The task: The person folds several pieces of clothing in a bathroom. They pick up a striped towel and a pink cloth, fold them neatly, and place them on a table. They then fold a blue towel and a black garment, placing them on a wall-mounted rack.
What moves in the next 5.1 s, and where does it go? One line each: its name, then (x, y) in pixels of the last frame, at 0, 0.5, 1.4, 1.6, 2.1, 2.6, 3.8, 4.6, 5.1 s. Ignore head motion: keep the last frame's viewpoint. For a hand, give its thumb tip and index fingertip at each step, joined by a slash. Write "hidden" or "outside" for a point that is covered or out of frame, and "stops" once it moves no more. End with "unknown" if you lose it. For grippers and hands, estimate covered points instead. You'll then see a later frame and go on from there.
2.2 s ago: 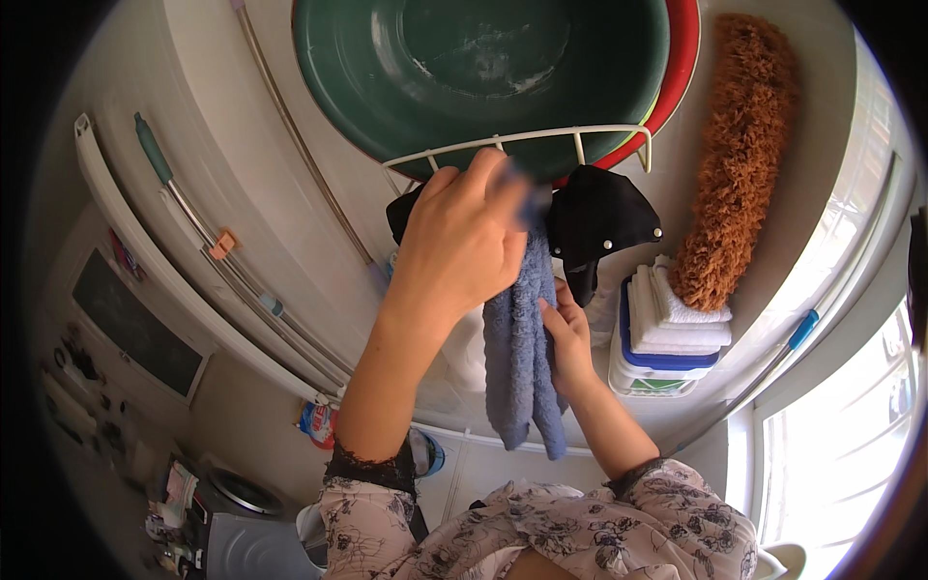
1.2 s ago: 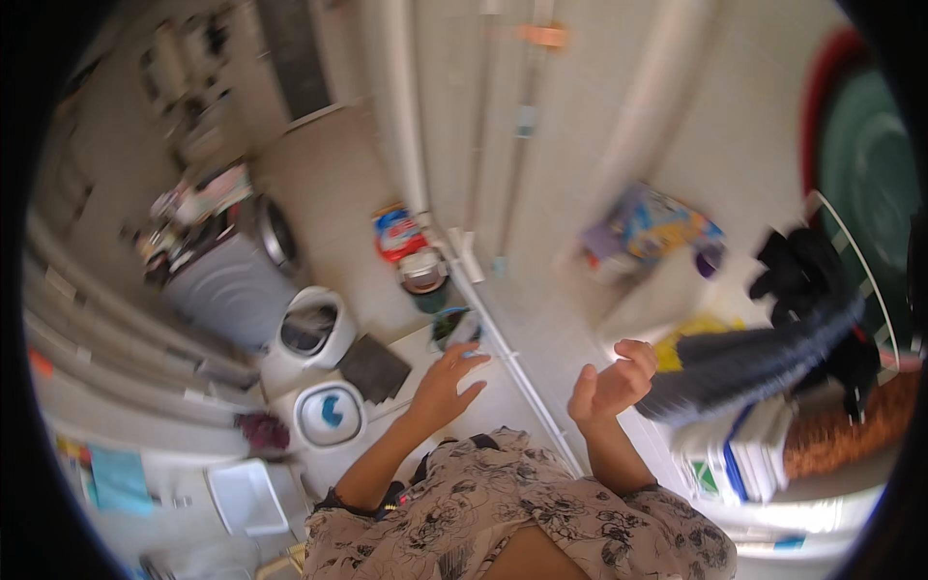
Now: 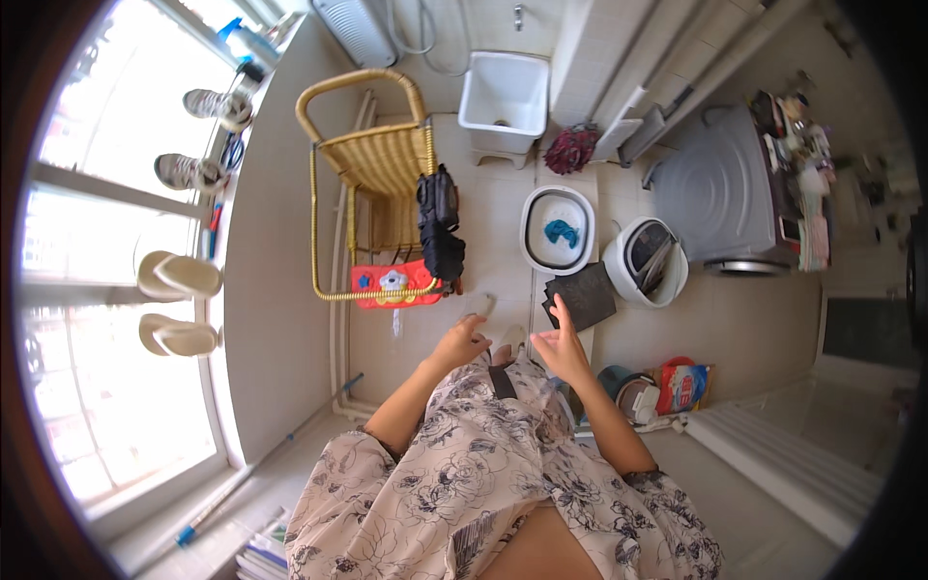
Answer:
black printed T-shirt: (444, 254) (438, 244) (424, 234) (450, 247) (534, 196) (604, 171) (524, 130) (536, 133) (534, 163)
left hand: (489, 343)/(485, 321) (446, 268)/(423, 262) (445, 272)/(442, 267) (458, 284)/(459, 268) (483, 291)/(480, 276) (535, 192)/(539, 172) (405, 97)/(401, 77) (437, 126)/(433, 96) (434, 119)/(436, 125)
right hand: (534, 337)/(559, 296) (491, 283)/(503, 251) (479, 257)/(481, 258) (489, 249)/(472, 266) (581, 163)/(551, 158) (652, 142)/(614, 135) (613, 119)/(603, 93) (643, 97)/(640, 90) (624, 147)/(630, 121)

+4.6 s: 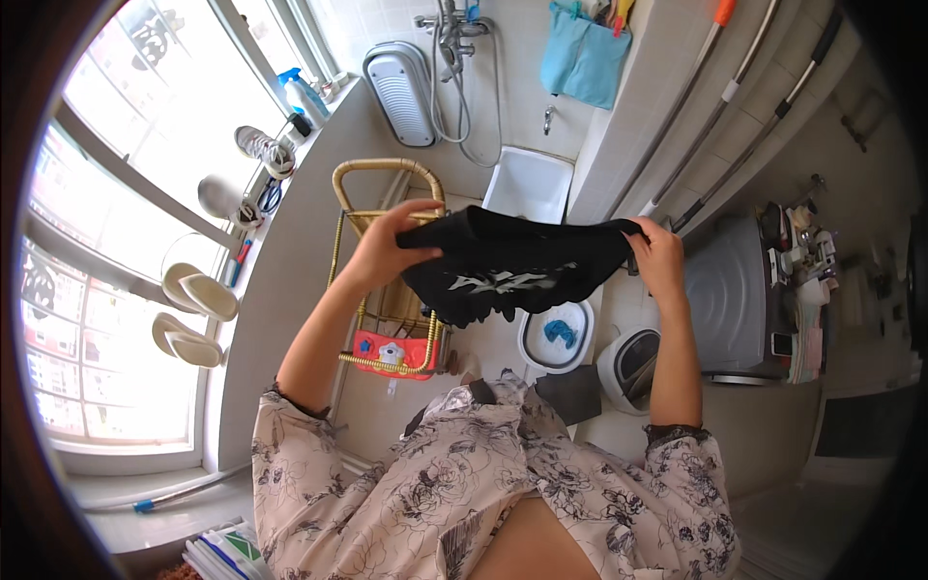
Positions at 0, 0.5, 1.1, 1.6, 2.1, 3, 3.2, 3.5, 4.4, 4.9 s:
black printed T-shirt: (515, 265) (513, 290) (508, 298) (495, 298) (443, 342) (344, 405) (347, 412) (378, 455) (461, 553) outside
left hand: (433, 249)/(434, 220) (434, 237)/(437, 240) (452, 246)/(453, 254) (443, 288)/(444, 288) (352, 383)/(348, 380) (309, 526)/(290, 529) (319, 534)/(313, 539) (342, 562)/(345, 568) outside outside
right hand: (623, 233)/(622, 225) (601, 277)/(611, 253) (545, 266)/(539, 257) (482, 303)/(474, 281) (396, 391)/(381, 363) (271, 404)/(271, 405) (284, 418)/(280, 414) (304, 451)/(292, 447) outside outside

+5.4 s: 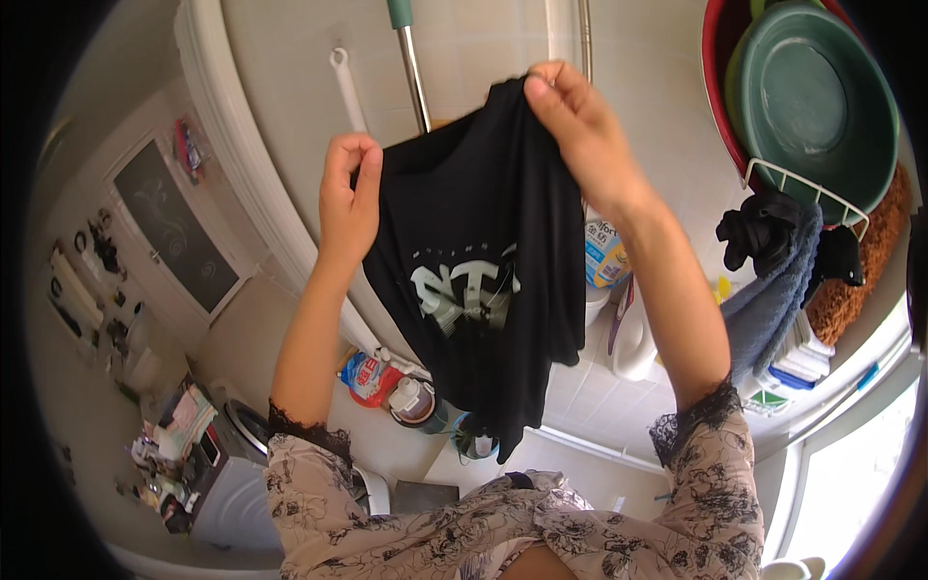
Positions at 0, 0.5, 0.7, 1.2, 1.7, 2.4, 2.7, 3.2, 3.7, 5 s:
black printed T-shirt: (476, 268) (462, 242) (446, 213) (420, 166) (420, 107) (461, 219) (461, 219) (461, 219) hidden hidden
left hand: (381, 154)/(377, 156) (370, 119)/(376, 106) (377, 77)/(390, 73) outside outside (371, 18)/outside (430, 212)/(421, 168) (498, 534)/(483, 527) outside outside
right hand: (530, 85)/(521, 93) (500, 100)/(489, 75) (463, 45)/(462, 49) (436, 50)/(427, 65) outside (409, 8)/outside (404, 135)/(419, 98) (466, 506)/(426, 493) outside outside

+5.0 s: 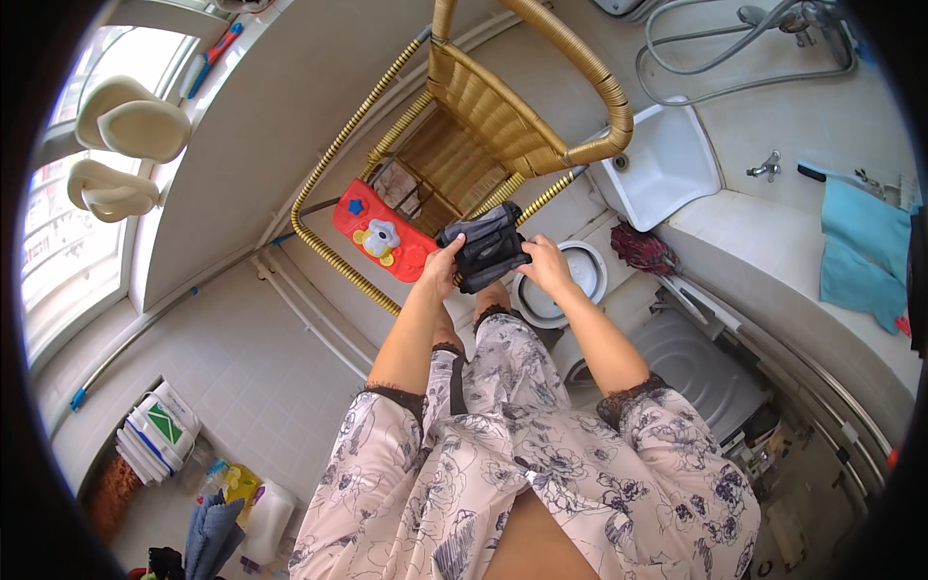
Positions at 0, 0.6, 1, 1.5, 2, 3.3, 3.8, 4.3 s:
black and gray Giant bike bag: (484, 248) (499, 249) (591, 334) (665, 395) (730, 366) hidden hidden hidden
left hand: (462, 235)/(461, 243) (466, 259)/(444, 214) (517, 306)/(510, 229) (596, 366)/(640, 324) (697, 250)/(741, 264) unknown
right hand: (518, 270)/(522, 250) (549, 295)/(555, 287) (626, 365)/(648, 346) (703, 487)/(748, 401) (652, 440)/(750, 410) unknown

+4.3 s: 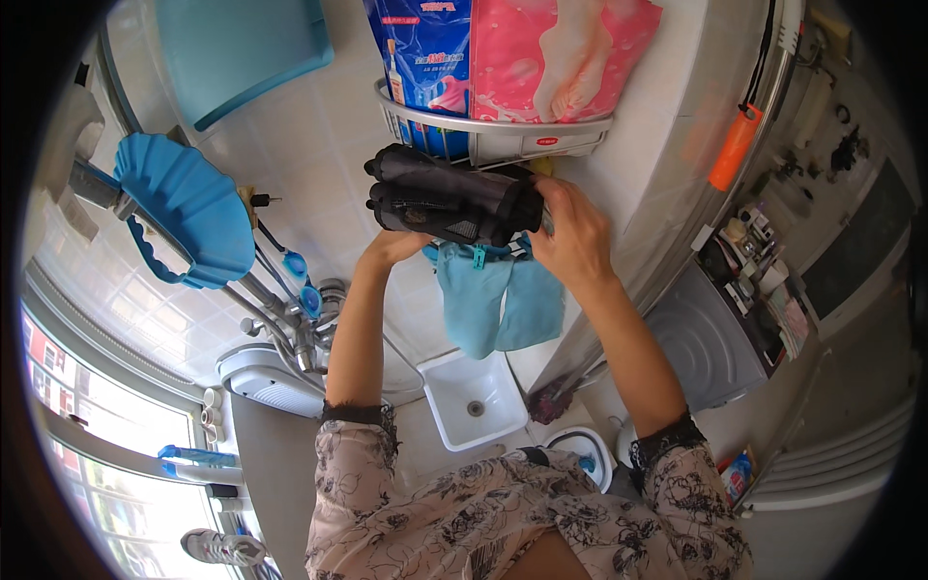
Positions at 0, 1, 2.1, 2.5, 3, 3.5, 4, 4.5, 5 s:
black and gray Giant bike bag: (454, 200) (459, 195) (437, 188) (442, 196) (493, 192) (516, 196) (517, 205) (506, 205) (507, 205)
left hand: (445, 224)/(445, 193) (456, 252)/(445, 203) (417, 218)/(407, 194) (419, 222)/(406, 197) (462, 233)/(446, 202) (477, 242)/(458, 193) (467, 260)/(411, 168) (473, 214)/(444, 172) (487, 258)/(390, 162)
right hand: (539, 214)/(540, 189) (529, 225)/(538, 195) (492, 220)/(507, 172) (495, 229)/(514, 177) (564, 211)/(580, 169) (591, 231)/(599, 174) (585, 237)/(574, 180) (558, 212)/(560, 168) (575, 214)/(570, 168)

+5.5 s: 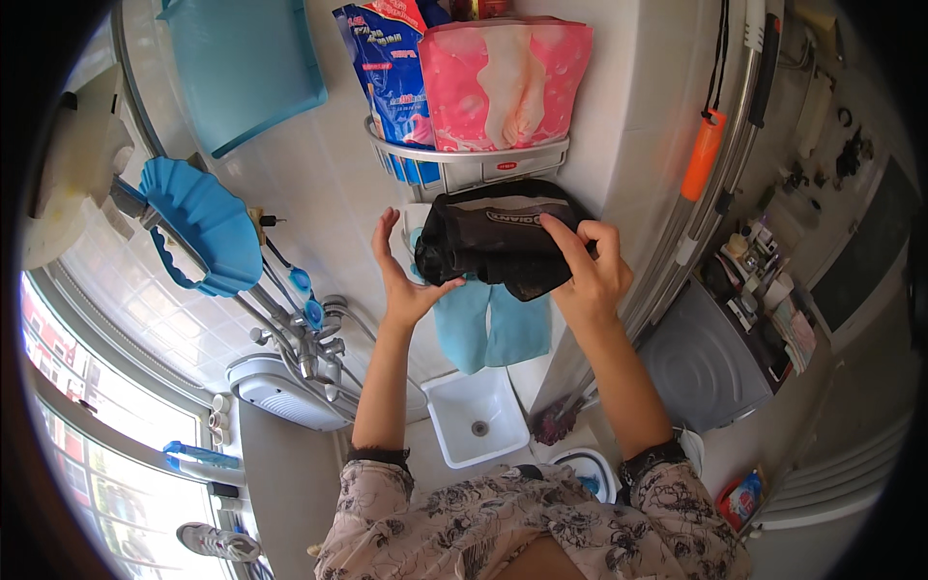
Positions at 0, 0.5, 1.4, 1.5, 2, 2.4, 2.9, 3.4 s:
black and gray Giant bike bag: (500, 239) (448, 29) outside outside outside hidden hidden hidden
left hand: (466, 281)/(387, 215) (351, 110)/(231, 25) outside outside outside (390, 403)/(360, 381) outside outside
right hand: (559, 250)/(550, 217) (593, 35)/outside outside outside outside (388, 416)/(351, 418) (451, 521)/(419, 488) outside/(477, 569)

